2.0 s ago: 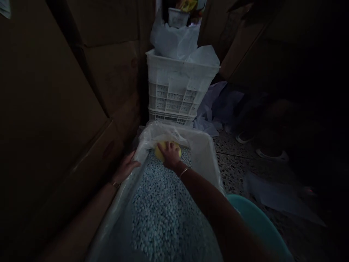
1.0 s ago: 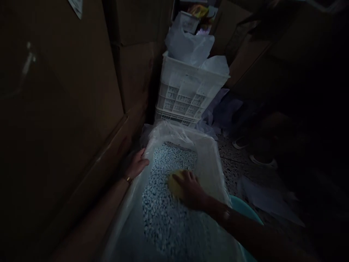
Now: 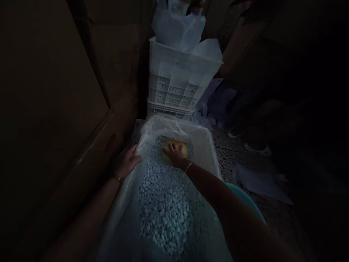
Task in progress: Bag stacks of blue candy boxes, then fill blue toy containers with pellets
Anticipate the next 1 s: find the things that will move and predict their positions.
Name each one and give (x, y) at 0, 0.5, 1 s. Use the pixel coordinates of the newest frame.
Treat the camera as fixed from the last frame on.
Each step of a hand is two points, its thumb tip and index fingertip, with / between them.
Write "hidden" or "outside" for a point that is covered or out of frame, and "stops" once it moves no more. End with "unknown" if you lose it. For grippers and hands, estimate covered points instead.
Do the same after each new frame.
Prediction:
yellow plastic scoop bowl: (174, 151) (181, 196) (207, 209)
left hand: (142, 157)/(145, 145) (142, 156)/(142, 143) (164, 165)/(155, 150)
right hand: (174, 160)/(164, 149) (189, 214)/(175, 182) (215, 244)/(214, 203)

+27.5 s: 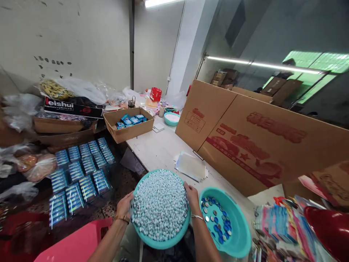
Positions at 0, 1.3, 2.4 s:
teal basin of pale blue pellets: (160, 208) (156, 135) (158, 134)
right hand: (185, 182)/(185, 190) (169, 131)/(169, 136) (162, 131)/(164, 127)

